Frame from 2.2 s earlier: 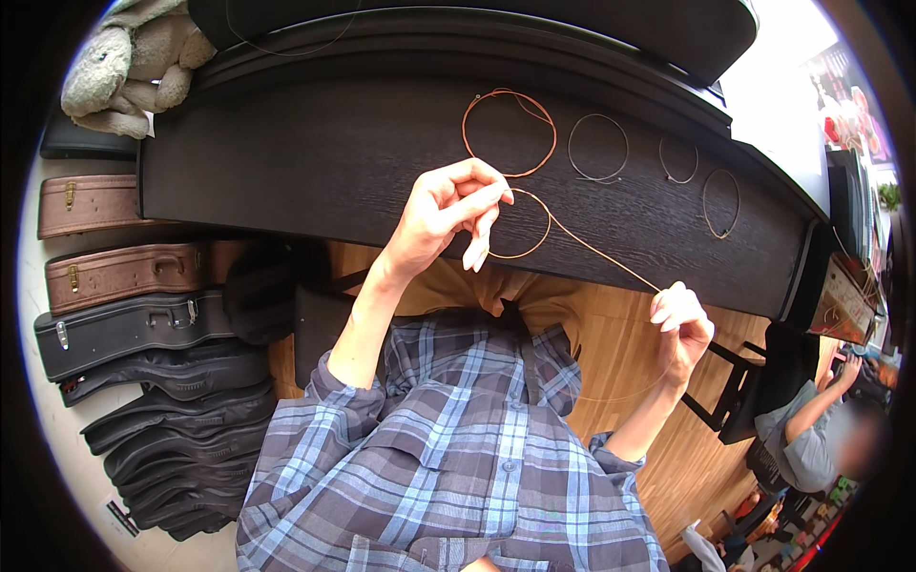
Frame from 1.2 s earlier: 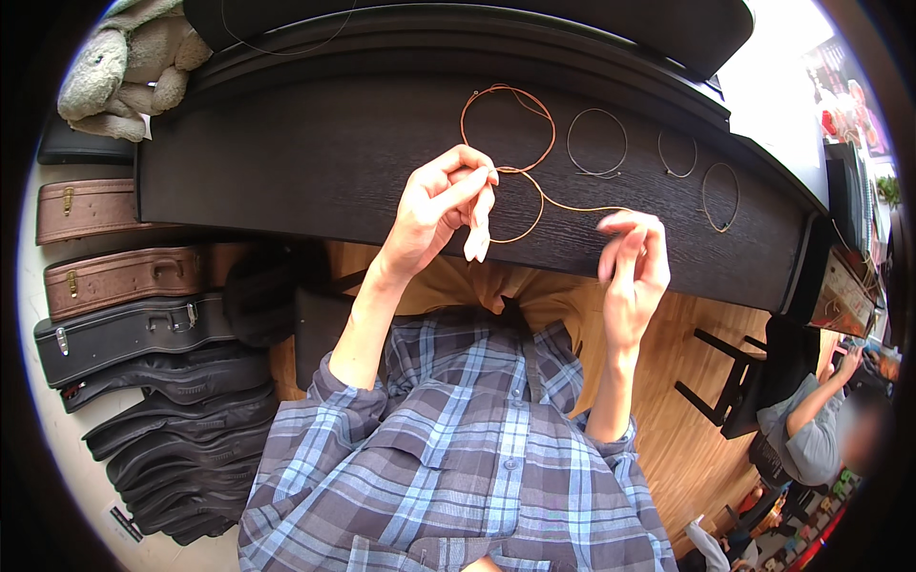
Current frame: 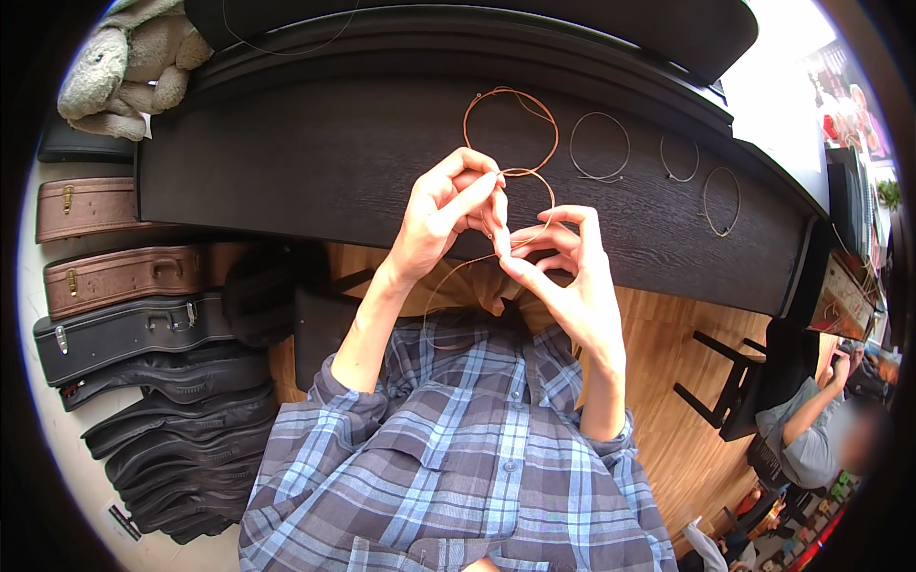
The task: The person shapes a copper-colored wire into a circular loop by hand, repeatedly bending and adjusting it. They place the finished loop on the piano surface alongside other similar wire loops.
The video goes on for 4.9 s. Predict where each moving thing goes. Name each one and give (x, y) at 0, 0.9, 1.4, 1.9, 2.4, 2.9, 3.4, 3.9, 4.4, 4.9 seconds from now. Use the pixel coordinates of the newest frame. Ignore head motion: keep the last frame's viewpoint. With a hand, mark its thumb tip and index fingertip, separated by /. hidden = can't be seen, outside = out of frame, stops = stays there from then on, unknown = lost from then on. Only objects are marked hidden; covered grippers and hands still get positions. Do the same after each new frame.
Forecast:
golden copper wire string: (551, 204) (545, 203) (560, 199) (563, 205) (559, 204) (553, 199) (558, 196) (559, 199) (563, 196) (559, 178)
left hand: (486, 175)/(496, 178) (474, 174)/(491, 181) (497, 183)/(505, 184) (503, 186)/(509, 186) (494, 180)/(502, 181) (489, 176)/(499, 182) (497, 185)/(505, 186) stops
right hand: (514, 256)/(544, 217) (543, 237)/(555, 226) (543, 226)/(545, 212) (558, 235)/(587, 195) (536, 257)/(567, 201) (562, 240)/(584, 216) (539, 226)/(554, 202) (547, 234)/(570, 200) (541, 229)/(578, 201) (545, 211)/(592, 190)

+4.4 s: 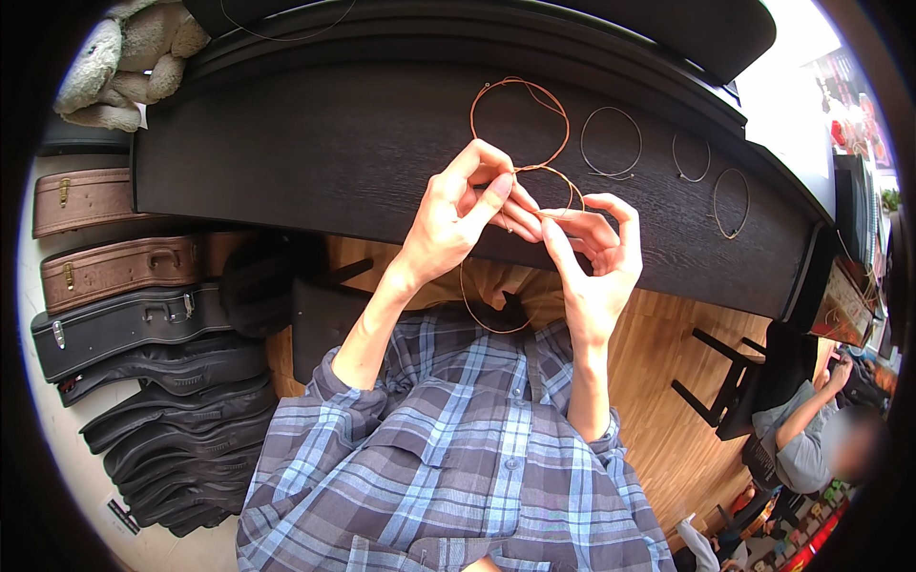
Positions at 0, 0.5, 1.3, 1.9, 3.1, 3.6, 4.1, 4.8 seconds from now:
golden copper wire string: (571, 192) (568, 173) (570, 184) (576, 205) (535, 214) (546, 204) (549, 213) (545, 212)
left hand: (509, 176)/(513, 178) (506, 172)/(510, 173) (514, 191)/(525, 186) (511, 198)/(513, 193) (492, 163)/(496, 166) (493, 166)/(494, 165) (498, 172)/(498, 172) (492, 168)/(494, 169)
right hand: (548, 225)/(587, 197) (553, 207)/(601, 187) (551, 210)/(555, 204) (546, 236)/(557, 230) (579, 302)/(581, 287) (480, 268)/(501, 228) (480, 267)/(498, 233) (548, 316)/(547, 307)

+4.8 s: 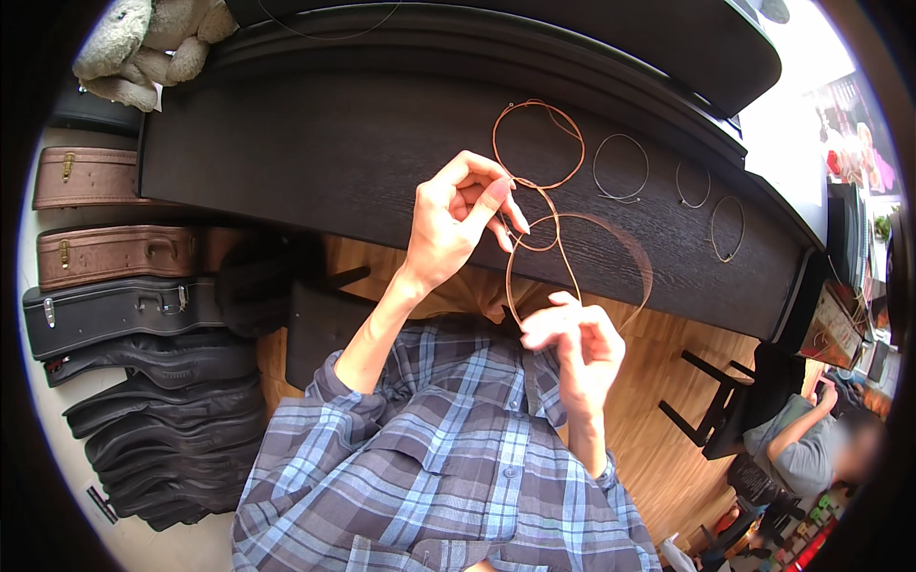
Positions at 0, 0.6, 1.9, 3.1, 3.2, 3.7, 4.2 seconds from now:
golden copper wire string: (555, 229) (565, 223) (563, 178) (557, 213) (555, 210) (558, 201) (565, 205)
large copper wire loop: (538, 144) (538, 144) (538, 144) (538, 144) (538, 144) (538, 144) (535, 182)
thin silver wire loop: (621, 167) (621, 167) (635, 142) (637, 142) (640, 136) (640, 136) (635, 168)
left hand: (508, 183)/(509, 184) (506, 183)/(508, 184) (539, 133)/(538, 137) (507, 199)/(506, 196) (507, 194)/(507, 195) (524, 177)/(522, 178) (537, 180)/(535, 175)
right hand: (553, 328)/(552, 319) (667, 422)/(642, 423) (629, 174)/(640, 165) (623, 219)/(632, 198) (624, 218)/(637, 193) (624, 219)/(628, 211) (602, 226)/(615, 209)

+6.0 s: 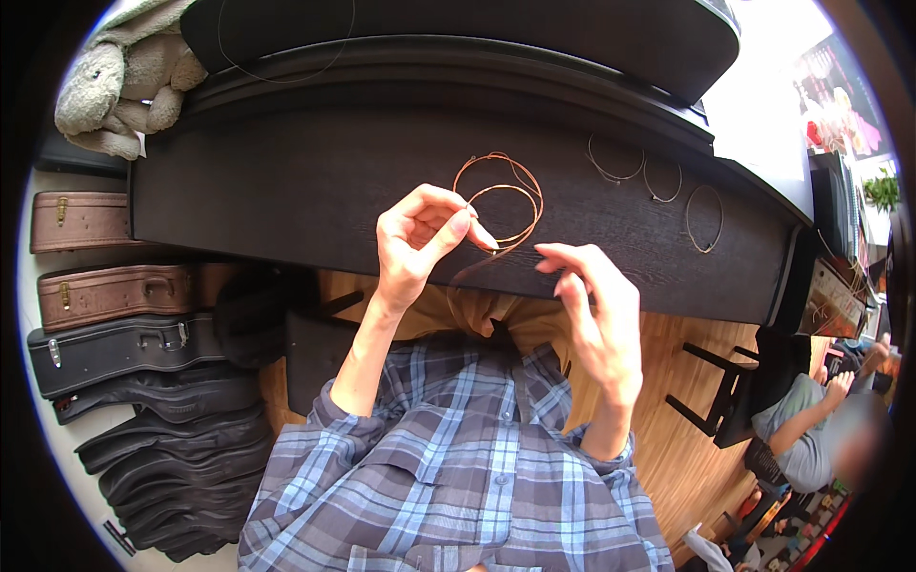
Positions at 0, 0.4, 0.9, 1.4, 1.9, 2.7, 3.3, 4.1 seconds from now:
golden copper wire string: (527, 229) (532, 226) (536, 223) (538, 221) (546, 219) (540, 245) (551, 236) (538, 283)
left hand: (466, 217)/(467, 212) (474, 218)/(474, 209) (454, 210)/(460, 208) (457, 237)/(460, 232) (478, 238)/(478, 231) (505, 258)/(503, 249) (508, 246)/(506, 237) (517, 293)/(523, 287)
right hand: (556, 274)/(546, 256) (495, 269)/(499, 259) (571, 273)/(563, 288) (555, 255)/(548, 254) (536, 257)/(549, 232) (542, 258)/(573, 228) (545, 247)/(580, 235) (538, 298)/(529, 280)

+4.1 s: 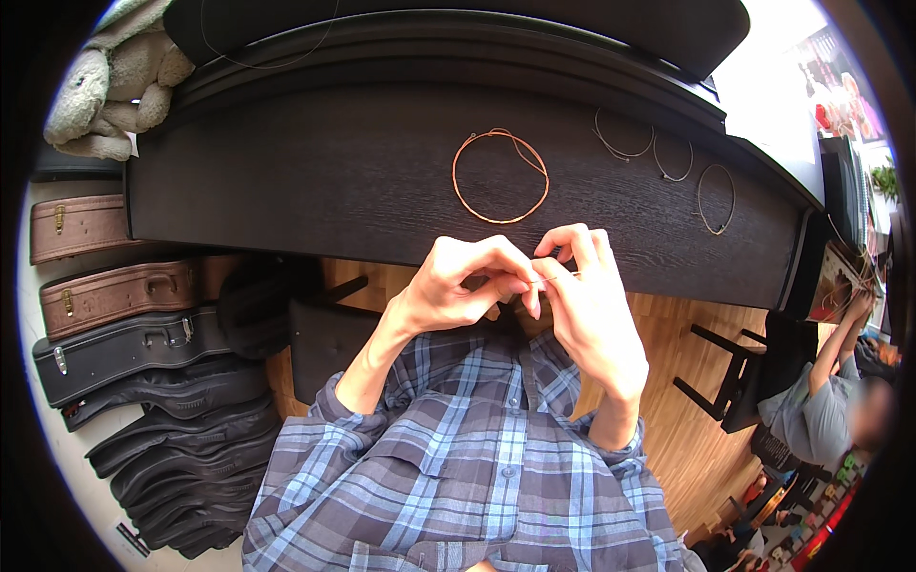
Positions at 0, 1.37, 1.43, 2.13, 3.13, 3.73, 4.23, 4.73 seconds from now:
golden copper wire string: (544, 272) (563, 272) (562, 277) (546, 226) (545, 230) (562, 272) stops
left hand: (522, 283)/(528, 277) (504, 235)/(505, 233) (498, 235)/(500, 233) (466, 217)/(475, 220) (466, 233)/(470, 224) (494, 241)/(497, 233) (500, 240)/(503, 232) (502, 246)/(503, 237)
right hand: (544, 287)/(534, 268) (557, 286)/(561, 292) (562, 299)/(566, 305) (612, 357)/(649, 324) (650, 310)/(659, 295) (572, 277)/(576, 260) stops

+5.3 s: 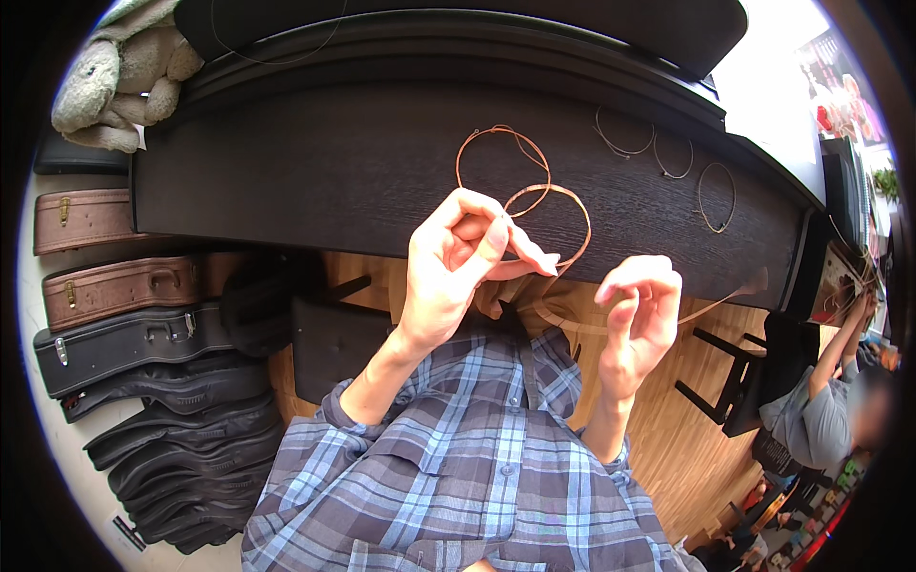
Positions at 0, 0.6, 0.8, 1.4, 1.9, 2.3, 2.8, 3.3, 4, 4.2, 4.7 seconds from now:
golden copper wire string: (570, 260) (564, 267) (565, 268) (559, 274) (551, 266) (554, 267) (554, 266) (543, 259) (527, 245) (522, 254) (472, 245)
left hand: (501, 224)/(506, 224) (504, 227)/(513, 225) (506, 235)/(510, 191) (534, 232)/(555, 216) (537, 218)/(546, 228) (532, 230)/(542, 245) (542, 226)/(543, 225) (529, 212)/(525, 205) (505, 206)/(508, 210) (501, 215)/(504, 224) (448, 201)/(453, 216)
right hand: (609, 302)/(619, 279) (566, 263)/(572, 256) (570, 265)/(574, 261) (564, 261)/(570, 259) (560, 262)/(565, 245) (582, 259)/(585, 261) (546, 262)/(550, 256) (550, 263)/(547, 228) (583, 292)/(584, 281) (608, 291)/(612, 281) (702, 323)/(689, 289)

